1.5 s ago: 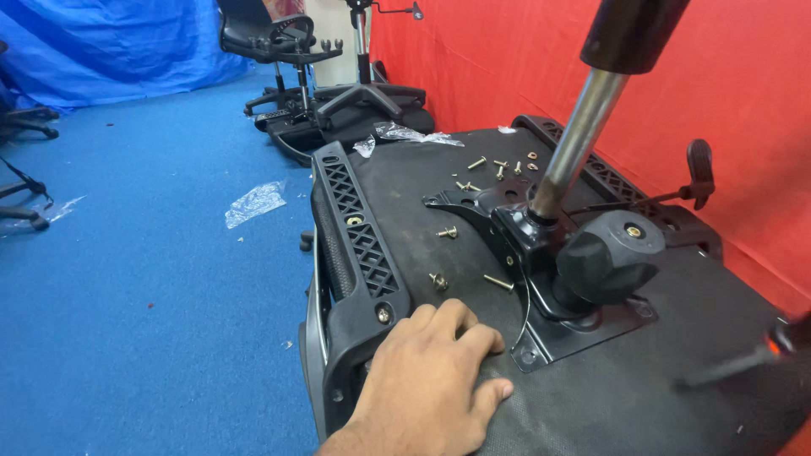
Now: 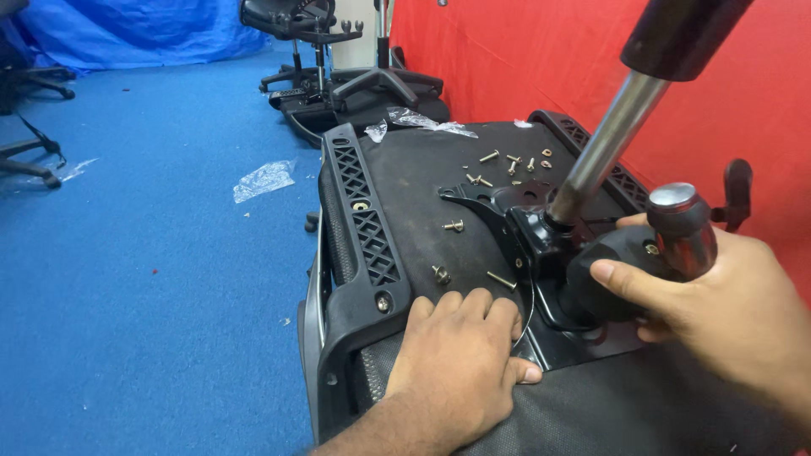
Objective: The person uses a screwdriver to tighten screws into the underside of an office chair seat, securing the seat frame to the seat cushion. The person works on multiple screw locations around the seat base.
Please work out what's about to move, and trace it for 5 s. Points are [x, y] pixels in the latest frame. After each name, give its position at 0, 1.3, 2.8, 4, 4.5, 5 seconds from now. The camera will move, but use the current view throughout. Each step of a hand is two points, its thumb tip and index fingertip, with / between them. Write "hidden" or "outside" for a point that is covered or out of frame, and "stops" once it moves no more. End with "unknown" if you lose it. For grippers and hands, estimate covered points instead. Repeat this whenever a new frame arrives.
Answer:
red and black screwdriver: [682, 234] [670, 221] hidden [705, 296] hidden hidden
left hand: [539, 369]/[507, 337] [551, 374]/[511, 329] [481, 308]/[481, 262] [514, 351]/[524, 316] [533, 370]/[512, 317] [528, 362]/[508, 313]
right hand: [602, 272]/[623, 245] [596, 250]/[608, 219] [718, 246]/[720, 227] [656, 310]/[671, 316] unknown

